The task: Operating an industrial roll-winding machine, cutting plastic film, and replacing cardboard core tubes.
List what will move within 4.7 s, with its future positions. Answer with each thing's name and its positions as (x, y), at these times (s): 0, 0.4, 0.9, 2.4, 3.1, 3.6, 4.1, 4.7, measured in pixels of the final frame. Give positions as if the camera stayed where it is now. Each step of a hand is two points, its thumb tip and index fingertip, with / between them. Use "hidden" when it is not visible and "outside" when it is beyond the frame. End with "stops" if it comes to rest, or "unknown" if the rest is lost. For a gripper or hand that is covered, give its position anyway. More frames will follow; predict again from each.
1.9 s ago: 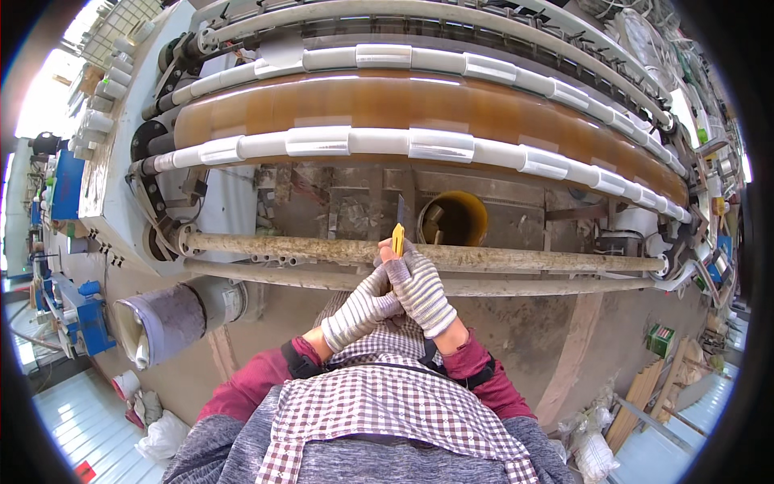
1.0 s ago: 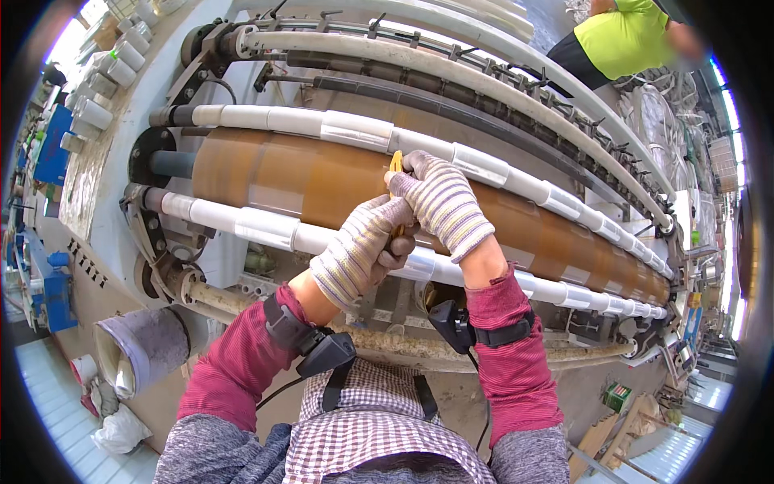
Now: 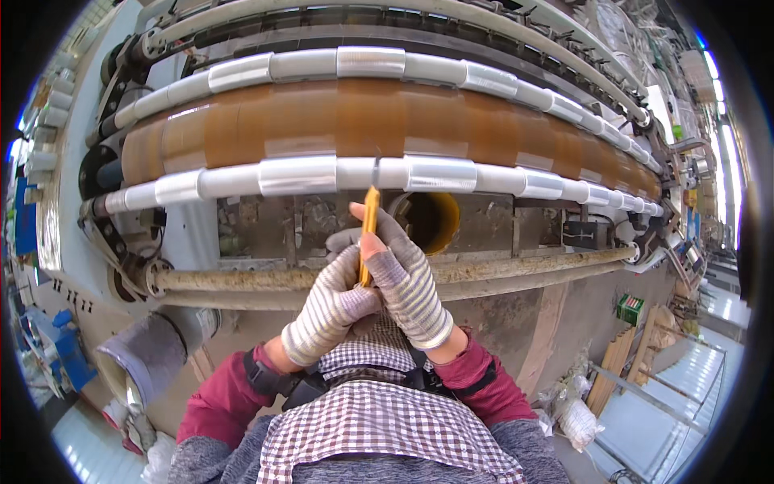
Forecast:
yellow utility knife: (369, 227) (399, 242) (400, 236) (335, 239) (471, 228) (472, 226) (473, 225) (463, 223)
left hand: (378, 286)/(383, 261) (417, 290)/(416, 277) (414, 287)/(416, 276) (359, 285)/(359, 275) (490, 272)/(485, 258) (494, 262)/(486, 248) (496, 261)/(490, 246) (486, 263)/(483, 253)
right hand: (358, 239)/(353, 209) (396, 245)/(385, 240) (397, 239)/(387, 237) (334, 248)/(326, 239) (467, 239)/(450, 226) (472, 229)/(454, 229) (470, 230)/(449, 222) (462, 234)/(443, 225)

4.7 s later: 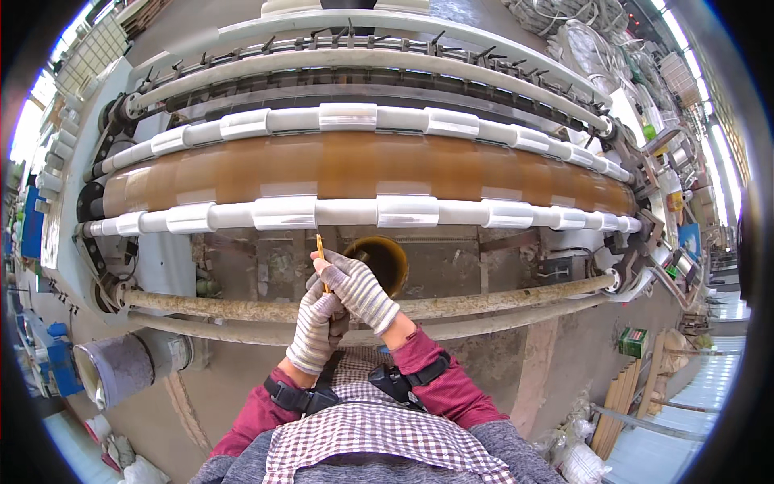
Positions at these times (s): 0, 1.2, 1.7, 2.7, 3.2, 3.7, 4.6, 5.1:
yellow utility knife: (321, 254) (386, 130) (385, 129) (506, 156) (496, 142) (494, 146) (561, 296) (539, 255)
left hand: (340, 293)/(342, 284) (418, 142)/(414, 151) (407, 136)/(409, 152) (531, 173)/(528, 183) (522, 158)/(518, 163) (524, 158)/(523, 164) (563, 335)/(559, 313) (555, 279)/(548, 276)
right hand: (317, 265)/(313, 259) (388, 129)/(389, 150) (385, 138)/(382, 147) (506, 154)/(496, 169) (494, 144)/(488, 158) (487, 140)/(484, 152) (567, 311)/(557, 285) (539, 262)/(522, 253)

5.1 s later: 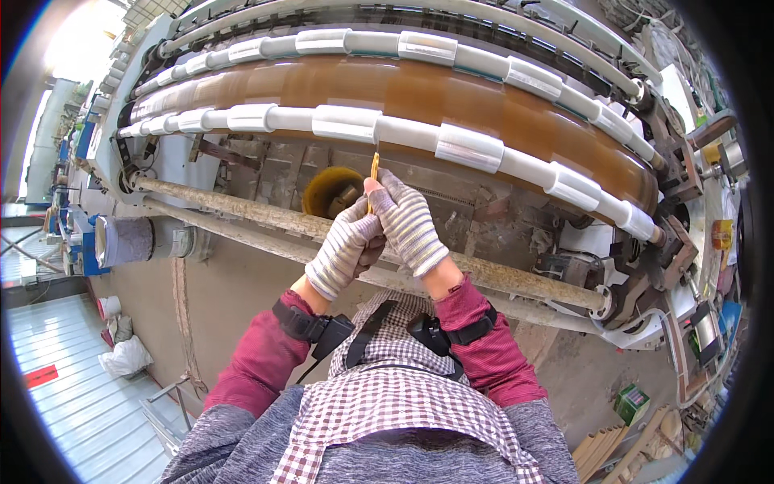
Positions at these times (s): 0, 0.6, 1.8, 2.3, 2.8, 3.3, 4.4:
yellow utility knife: (374, 177) (370, 177) (596, 159) (574, 110) (566, 109) (568, 109) (645, 265)
left hand: (385, 215)/(388, 211) (382, 207)/(388, 210) (614, 191)/(606, 200) (598, 125)/(594, 138) (588, 125)/(585, 135) (593, 129)/(590, 143) (653, 291)/(648, 287)
right hand: (370, 185)/(372, 177) (368, 182)/(369, 181) (596, 160)/(580, 166) (571, 106)/(563, 120) (564, 105)/(555, 121) (558, 110)/(548, 123) (648, 270)/(636, 263)

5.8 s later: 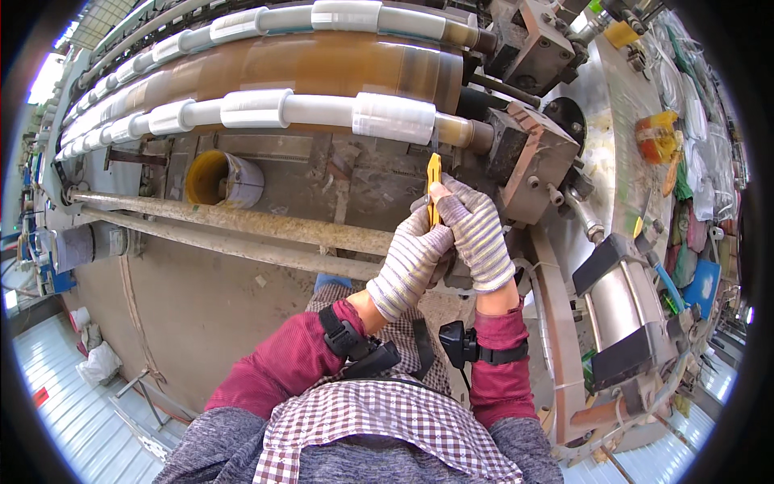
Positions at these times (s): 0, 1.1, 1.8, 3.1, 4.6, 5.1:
yellow utility knife: (433, 184) (358, 249) (342, 168) (262, 267) (285, 340) (304, 357)
left hand: (456, 224)/(454, 216) (363, 282)/(367, 276) (338, 213)/(353, 209) (271, 289)/(267, 288) (301, 360)/(295, 356) (317, 381)/(312, 378)
right hand: (437, 189)/(428, 193) (355, 257)/(360, 256) (334, 179)/(351, 170) (547, 346)/(554, 342) (515, 275)/(518, 267) (525, 281)/(529, 277)

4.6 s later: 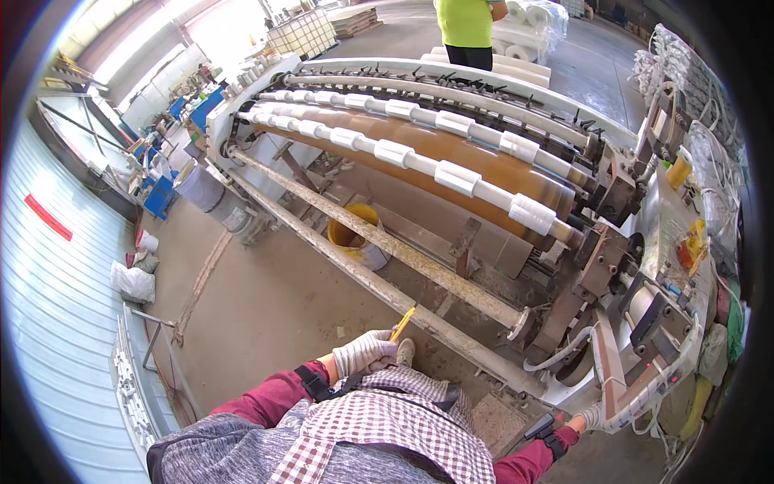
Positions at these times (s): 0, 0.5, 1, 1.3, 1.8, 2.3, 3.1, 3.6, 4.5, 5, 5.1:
yellow utility knife: (400, 327) (402, 351) (380, 357) (372, 374) (377, 404) (408, 401) (416, 396) (424, 392) (417, 398) (394, 389) (379, 377)
left hand: (401, 349)/(397, 345) (398, 376)/(394, 372) (371, 383)/(369, 377) (356, 394)/(355, 388) (361, 414)/(363, 408) (385, 417)/(386, 412) (414, 418)/(410, 415) (417, 418)/(413, 412) (419, 417)/(413, 417) (394, 412)/(394, 407) (377, 403)/(375, 397)
right hand: (567, 409)/(572, 405) (575, 411)/(579, 412) (615, 385)/(619, 398) (532, 439)/(544, 439) (425, 438)/(427, 441) (557, 419)/(561, 420) (615, 388)/(617, 391) (612, 392)/(615, 396) (617, 387)/(617, 397) (612, 396)/(622, 400) (617, 396)/(623, 402)

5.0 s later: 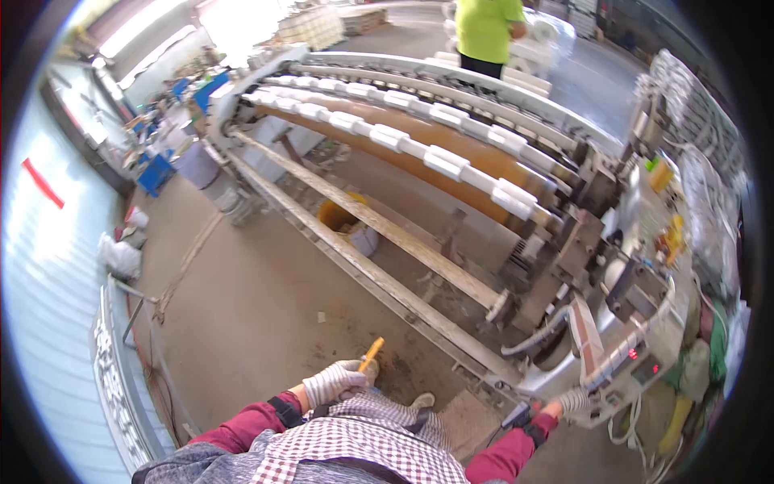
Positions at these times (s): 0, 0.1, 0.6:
yellow utility knife: (370, 356) (356, 342) (325, 323)
left hand: (369, 380)/(369, 375) (353, 369)/(352, 363) (320, 349)/(317, 343)

